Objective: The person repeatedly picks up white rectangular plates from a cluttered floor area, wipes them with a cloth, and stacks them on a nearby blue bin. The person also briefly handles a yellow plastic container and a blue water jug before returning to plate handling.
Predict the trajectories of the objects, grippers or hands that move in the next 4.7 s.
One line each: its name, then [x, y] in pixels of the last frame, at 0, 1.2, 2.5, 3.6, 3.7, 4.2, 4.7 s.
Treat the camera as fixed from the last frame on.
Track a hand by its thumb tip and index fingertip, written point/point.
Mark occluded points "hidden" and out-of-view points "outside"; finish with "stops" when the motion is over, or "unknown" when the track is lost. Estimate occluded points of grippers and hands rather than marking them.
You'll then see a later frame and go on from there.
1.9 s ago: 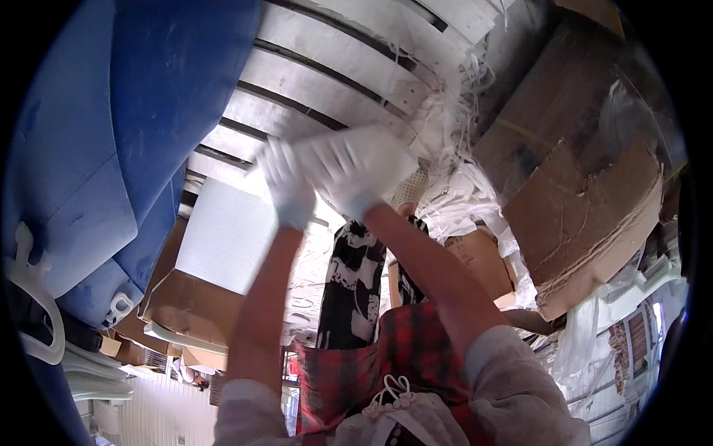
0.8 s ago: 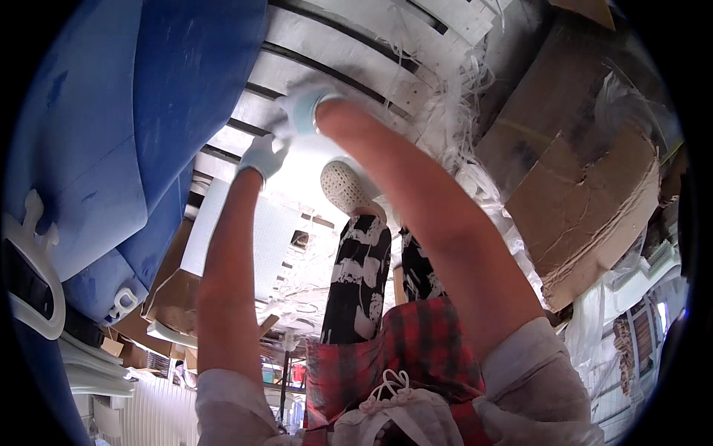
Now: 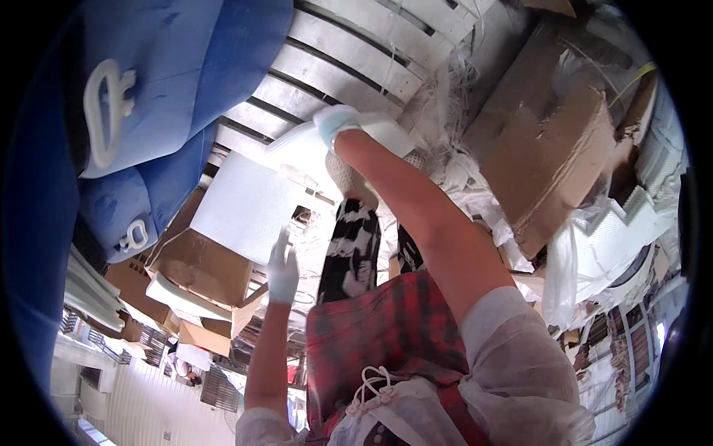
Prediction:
white ribbed sheet: [329, 145] [341, 142] [343, 137] [343, 235] [351, 274] [391, 322] [357, 280]
left hand: [287, 245]/[272, 227] [316, 126]/[314, 105] [322, 216]/[320, 202] [229, 248]/[227, 237] [247, 244]/[245, 229] [371, 315]/[365, 289] [328, 344]/[327, 324]
right hand: [326, 125]/[325, 123] [320, 107]/[319, 89] [357, 185]/[355, 170] [383, 253]/[379, 224] [410, 296]/[403, 262] [361, 336]/[376, 316] [317, 242]/[327, 220]

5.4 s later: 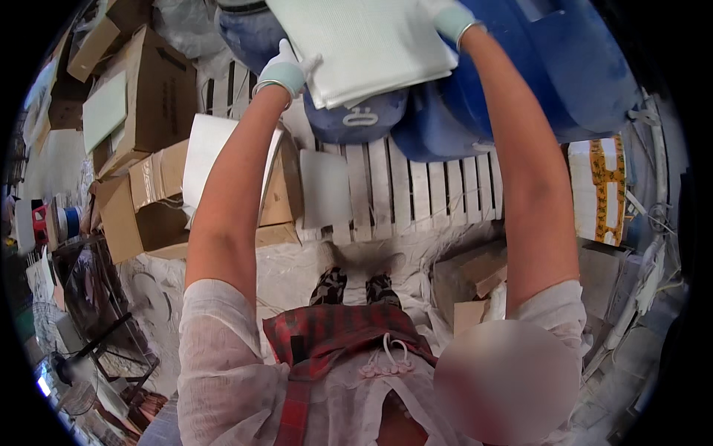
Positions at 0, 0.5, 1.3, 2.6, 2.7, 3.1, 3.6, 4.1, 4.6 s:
white ribbed sheet: [362, 39] [376, 63] stops
white ribbed sheet: [324, 187] [324, 187] [359, 211] [358, 222] [360, 223] [334, 217] [345, 213] [347, 235] [346, 219]
left hand: [318, 54]/[291, 49] [330, 244]/[315, 231] [395, 269]/[387, 250] [387, 214]/[398, 212] [385, 217]/[395, 214] [349, 220]/[360, 219] [364, 185]/[375, 172] [337, 235]/[345, 226] [325, 236]/[320, 220]
right hand: [422, 14]/[424, 11] [388, 227]/[385, 221] [385, 234]/[382, 230] [385, 234]/[386, 238] [387, 237]/[386, 239] [337, 244]/[336, 243] [386, 199]/[388, 194] [361, 235]/[363, 224] [371, 210]/[368, 209]

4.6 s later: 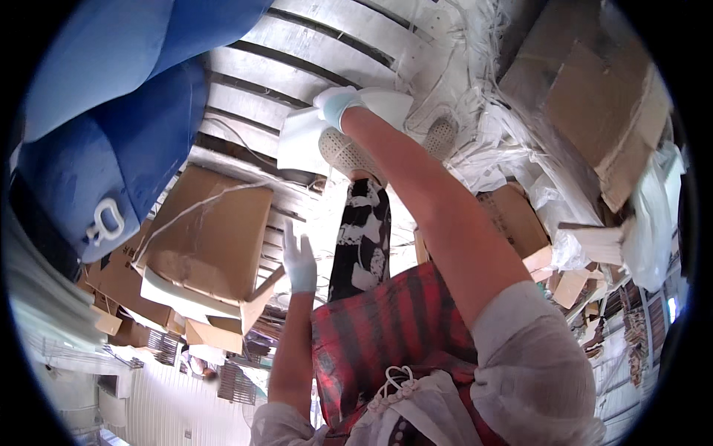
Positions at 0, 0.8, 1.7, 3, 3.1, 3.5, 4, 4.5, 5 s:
white ribbed sheet: [329, 132] [364, 111] [361, 121] [437, 183] [443, 219] [421, 365] [415, 376] [157, 372] [29, 201]
left hand: [297, 233]/[279, 219] [301, 143]/[283, 122] [330, 148]/[332, 128] [382, 178]/[342, 144] [382, 180]/[354, 138] [284, 287]/[314, 258] [439, 419]/[451, 406] [225, 406]/[212, 374] [155, 262]/[150, 259]
right hand: [325, 111]/[325, 111] [398, 104]/[393, 97] [356, 148]/[339, 128] [482, 202]/[476, 181] [492, 244]/[491, 219] [526, 377]/[529, 350] [368, 356]/[368, 347] unknown

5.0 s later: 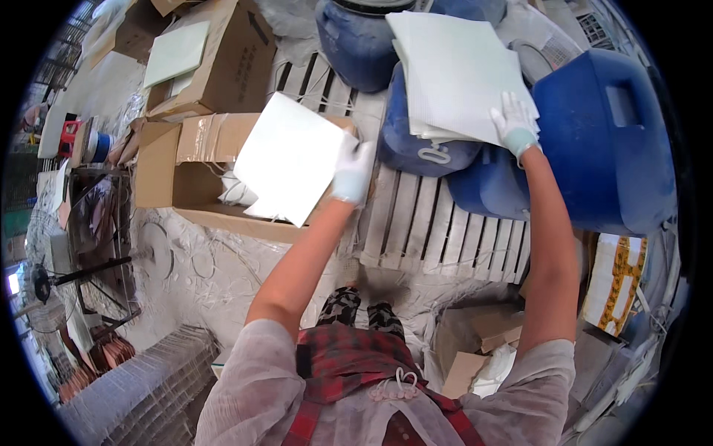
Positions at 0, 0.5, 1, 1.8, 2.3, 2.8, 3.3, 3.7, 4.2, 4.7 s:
stack of white sheets: [290, 156] [291, 158] [287, 157] [411, 246] [409, 238] [413, 233] [412, 233] [412, 233] [412, 225] [401, 223]
left hand: [365, 155]/[343, 135] [253, 181]/[262, 187] [250, 182]/[254, 178] [399, 269]/[394, 257] [404, 221]/[399, 210] [406, 217]/[407, 209] [400, 214]/[400, 209] [402, 214]/[404, 211] [398, 221]/[398, 223] [390, 229]/[392, 231]
right hand: [494, 112]/[506, 93] [411, 260]/[409, 246] [384, 304]/[383, 295] [400, 261]/[401, 251] [402, 258]/[410, 247] [401, 256]/[409, 245] [397, 257]/[407, 246] [399, 257]/[408, 246] [403, 234]/[414, 229] [394, 234]/[402, 234]

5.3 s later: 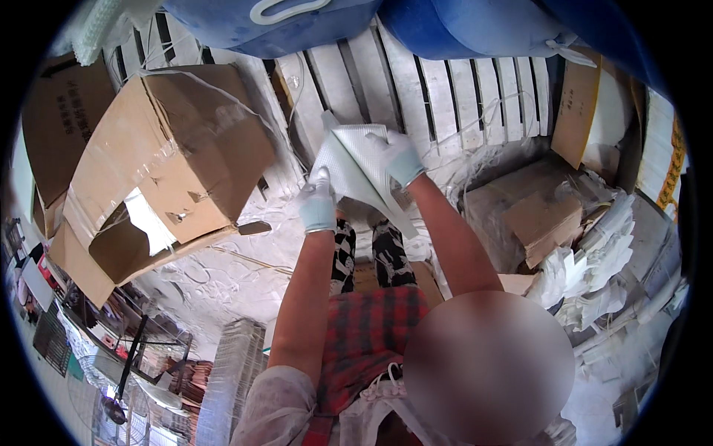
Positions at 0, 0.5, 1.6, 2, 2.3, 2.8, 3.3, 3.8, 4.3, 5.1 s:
stack of white sheets: [338, 173] [331, 172] [171, 198] [150, 191] stops
white ribbed sheet: [373, 162] [357, 153] [412, 151] [379, 141] [375, 140] [391, 143] [398, 139] [388, 149] [398, 160] [372, 138]
left hand: [323, 170]/[326, 184] [332, 167]/[332, 180] [185, 279]/[172, 274] [219, 308]/[233, 302] [321, 206]/[314, 195] [396, 116]/[406, 112] [409, 125]/[430, 111] [380, 129]/[388, 129] [446, 144]/[465, 132] [319, 147]/[332, 137]
right hand: [367, 136]/[373, 138] [349, 154]/[360, 157] [459, 154]/[455, 151] [425, 120]/[426, 121] [413, 123]/[416, 129] [402, 134]/[400, 136] [402, 140]/[408, 123] [383, 168]/[393, 151] [421, 161]/[423, 154] [342, 174]/[353, 173]

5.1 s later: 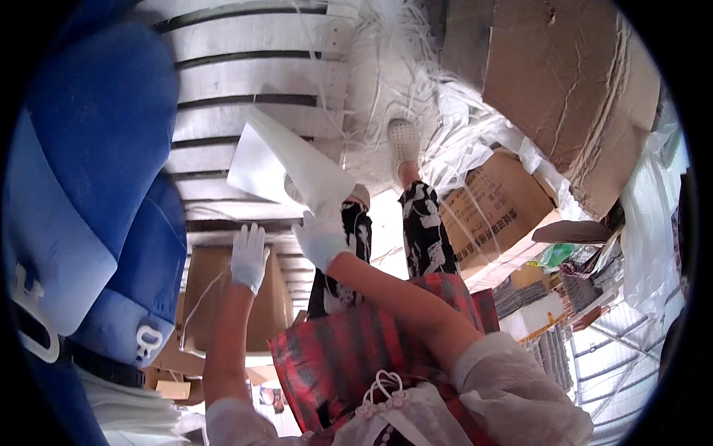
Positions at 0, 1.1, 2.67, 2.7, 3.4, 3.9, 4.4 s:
white ribbed sheet: [287, 165] [286, 166] [324, 170] [326, 166] [310, 158] [284, 158] [308, 157]
left hand: [266, 243]/[264, 225] [352, 339]/[337, 327] [338, 213]/[326, 193] [341, 213]/[330, 193] [310, 180]/[295, 163] [239, 206]/[213, 189] [336, 212]/[313, 194]
right hand: [300, 233]/[312, 210] [332, 167]/[334, 158] [341, 226]/[320, 201] [343, 223]/[322, 198] [314, 191]/[289, 170] [248, 165]/[234, 127] [329, 168]/[296, 151]

